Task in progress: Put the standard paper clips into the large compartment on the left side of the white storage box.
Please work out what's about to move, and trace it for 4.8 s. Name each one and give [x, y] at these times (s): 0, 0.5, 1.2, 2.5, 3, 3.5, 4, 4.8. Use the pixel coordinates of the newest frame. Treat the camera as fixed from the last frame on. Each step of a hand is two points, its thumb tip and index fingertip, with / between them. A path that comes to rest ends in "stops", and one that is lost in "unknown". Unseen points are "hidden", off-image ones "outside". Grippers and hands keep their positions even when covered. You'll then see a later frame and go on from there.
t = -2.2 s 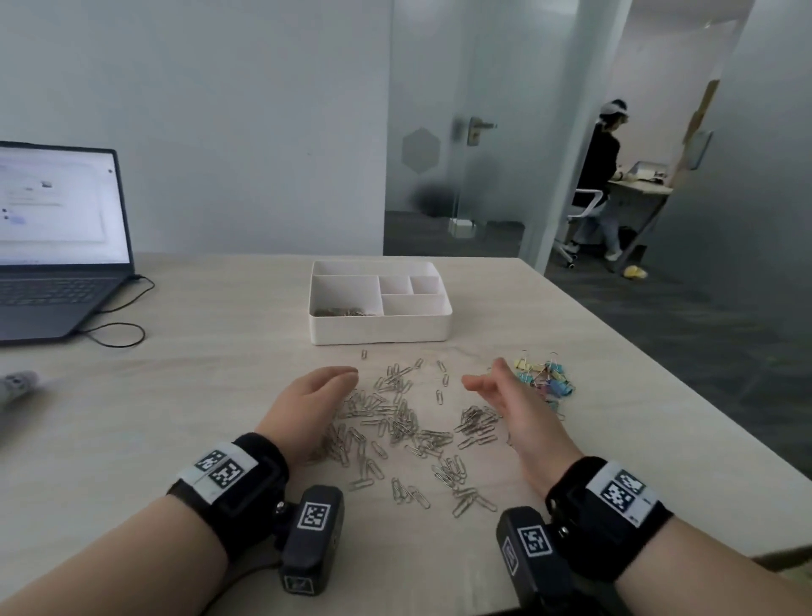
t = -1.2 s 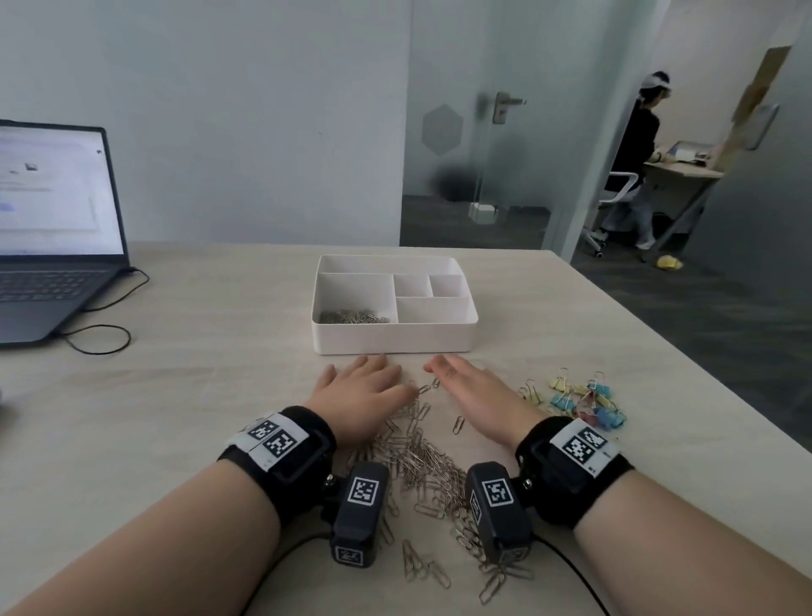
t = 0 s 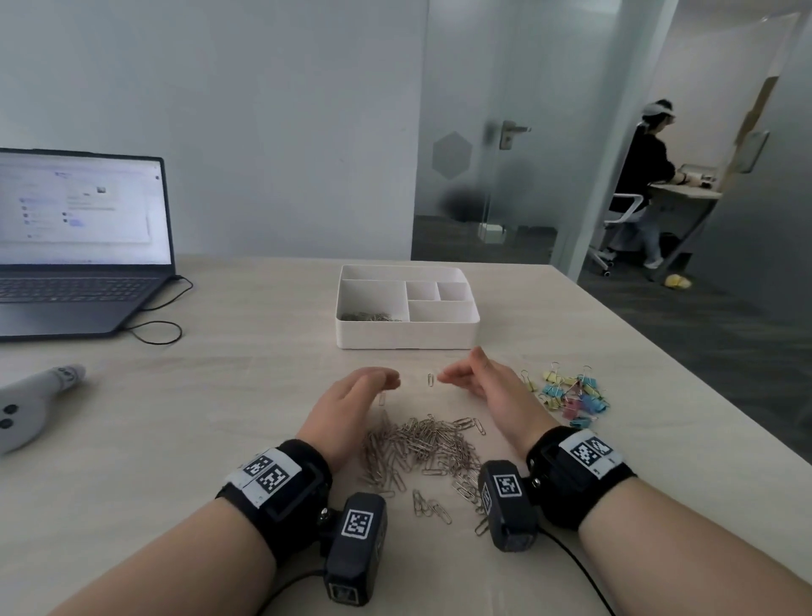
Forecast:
white storage box: [406, 307] [406, 307] [395, 305] [407, 336] [415, 334] stops
bunch of silver paper clips: [422, 450] [420, 448] [418, 451] [418, 451] [423, 442] [412, 435] [408, 402] [400, 354]
left hand: [381, 374]/[402, 374] [393, 384]/[398, 372] [388, 379]/[405, 372] [388, 388]/[402, 383] [409, 479]/[398, 397] [412, 443]/[408, 426] [394, 389]/[394, 388] [369, 343]/[374, 344]
right hand: [480, 344]/[443, 371] [444, 367]/[412, 392] [416, 309]/[417, 318] [442, 350]/[442, 355] [456, 470]/[431, 405] [421, 443]/[413, 425] [419, 413]/[422, 408] [415, 373]/[422, 368]

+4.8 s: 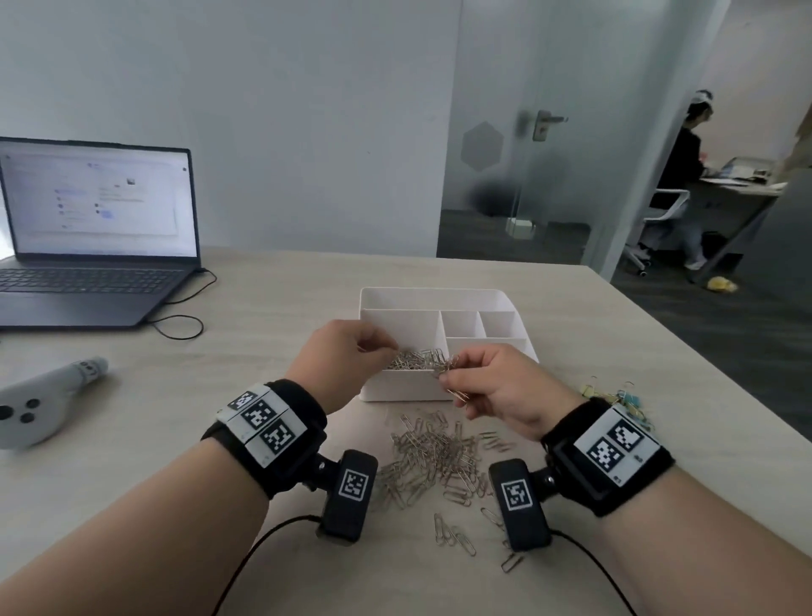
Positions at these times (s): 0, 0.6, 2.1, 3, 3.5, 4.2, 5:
bunch of silver paper clips: [425, 363] [426, 466] [430, 445] [409, 354] [439, 474] [439, 474] [443, 488]
left hand: [392, 349]/[397, 351] [397, 441]/[388, 402] [409, 441]/[414, 435] [399, 338]/[402, 334] [400, 460]/[385, 424] [382, 485]/[377, 425] [375, 486]/[367, 470]
right hand: [440, 384]/[448, 379] [412, 343]/[410, 337] [448, 445]/[437, 438] [418, 349]/[418, 340] [451, 459]/[440, 396] [517, 503]/[489, 422] [489, 535]/[505, 488]

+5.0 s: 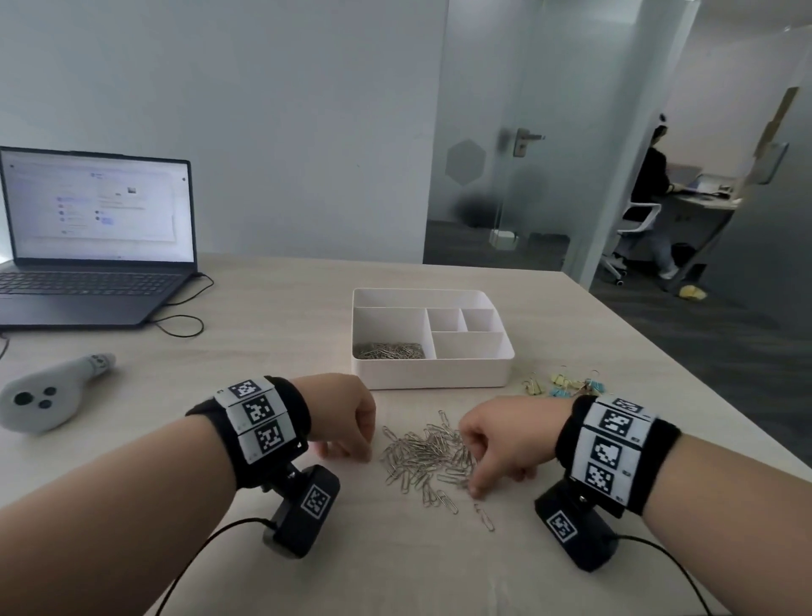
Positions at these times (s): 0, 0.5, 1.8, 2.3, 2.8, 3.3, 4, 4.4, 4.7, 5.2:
bunch of silver paper clips: [429, 458] [431, 457] [421, 419] [412, 337] [390, 342] [410, 443] [418, 446] [409, 439] [412, 437] [410, 431]
left hand: [368, 459]/[361, 447] [390, 481]/[389, 417] [413, 430]/[412, 425] [407, 338]/[404, 339] [381, 331]/[382, 324] [407, 373]/[403, 373] [406, 426]/[421, 430] [391, 477]/[397, 413] [390, 469]/[391, 401] [398, 438]/[401, 424]
right hand: [470, 497]/[483, 457] [476, 507]/[459, 415] [435, 430]/[422, 425] [416, 346]/[410, 342] [400, 337]/[391, 326] [445, 430]/[450, 396] [440, 448]/[438, 421] [433, 466]/[427, 434] [434, 463]/[429, 414] [419, 442]/[414, 424]

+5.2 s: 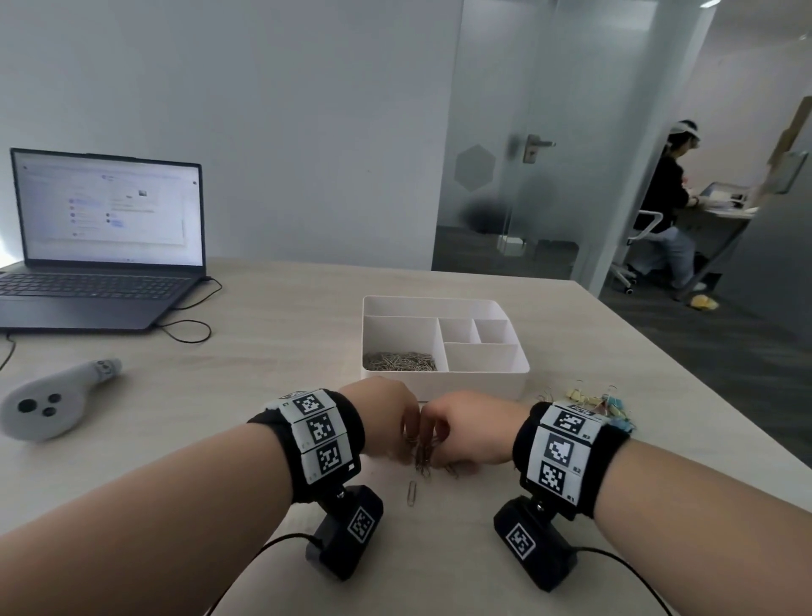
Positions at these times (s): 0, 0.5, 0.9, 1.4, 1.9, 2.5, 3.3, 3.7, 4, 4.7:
bunch of silver paper clips: [421, 447] [417, 438] [417, 417] [410, 326] [420, 456] [425, 448] [414, 440] [417, 419] [418, 421] [402, 335]
left hand: [409, 454]/[411, 440] [404, 435]/[410, 432] [394, 414]/[408, 414] [392, 323]/[396, 319] [407, 383]/[404, 388] [417, 476]/[402, 444] [415, 452]/[411, 436] [401, 438]/[389, 440] [401, 437]/[408, 437] [396, 325]/[400, 318]
right hand: [431, 459]/[426, 440] [431, 450]/[430, 441] [435, 429]/[431, 428] [422, 333]/[422, 336] [431, 383]/[431, 384] [438, 460]/[436, 437] [422, 452]/[421, 437] [434, 446]/[437, 445] [429, 440]/[430, 440] [406, 329]/[402, 328]

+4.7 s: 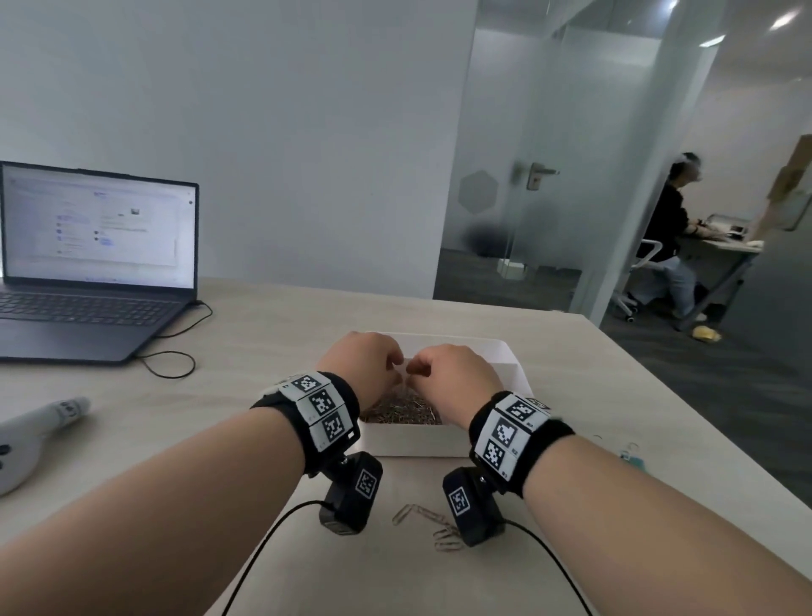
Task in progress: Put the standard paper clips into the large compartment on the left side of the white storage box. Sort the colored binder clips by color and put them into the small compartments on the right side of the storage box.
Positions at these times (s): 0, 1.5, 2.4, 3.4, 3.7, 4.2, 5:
bunch of silver paper clips: [403, 378] [396, 409] stops
bunch of colored binder clips: [629, 458] [629, 458] [629, 458] [629, 458] [629, 458] [629, 483] [625, 474]
left hand: [398, 370]/[401, 360] [423, 507]/[410, 503] [410, 528]/[406, 519] [467, 400]/[470, 410] [597, 483]/[600, 477] [631, 504]/[628, 464] [586, 444]/[594, 433]
right hand: [408, 374]/[404, 372] [450, 544]/[446, 539] [426, 394]/[429, 397] [623, 422]/[613, 423] [666, 439]/[658, 435] [614, 476]/[607, 449] [632, 456]/[630, 450]

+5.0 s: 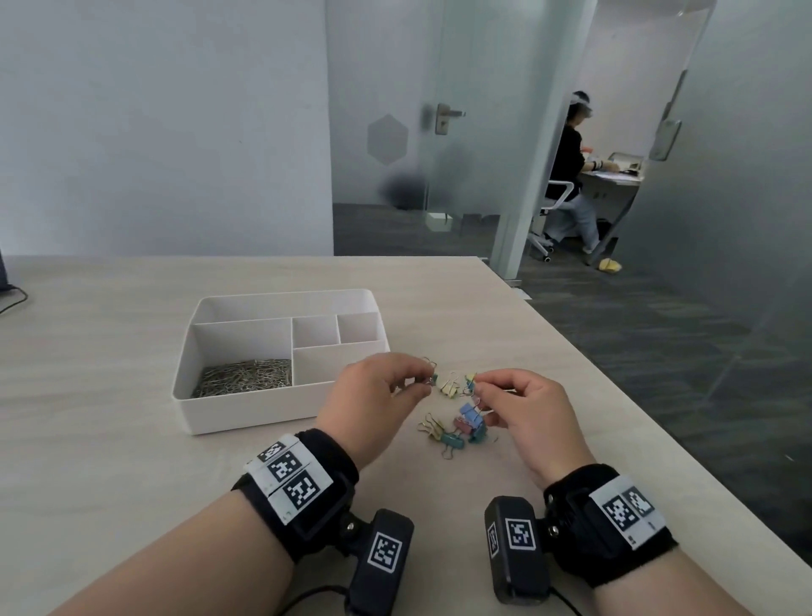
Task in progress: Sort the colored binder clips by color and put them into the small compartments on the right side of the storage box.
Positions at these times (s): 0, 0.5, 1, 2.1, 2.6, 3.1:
bunch of colored binder clips: [459, 406] [350, 360] [340, 353] [447, 432] [440, 424] [402, 382]
yellow binder clip: [450, 389] [450, 389] [450, 389] [450, 389] [450, 389] [436, 380]
left hand: [426, 383]/[435, 371] [336, 352]/[332, 330] [354, 368]/[344, 361] [467, 466]/[463, 404] [445, 417]/[442, 417] [395, 376]/[397, 382]
right hand: [477, 387]/[474, 381] [373, 335]/[367, 334] [356, 358]/[349, 357] [455, 447]/[449, 412] [470, 410]/[463, 392] [442, 377]/[443, 389]

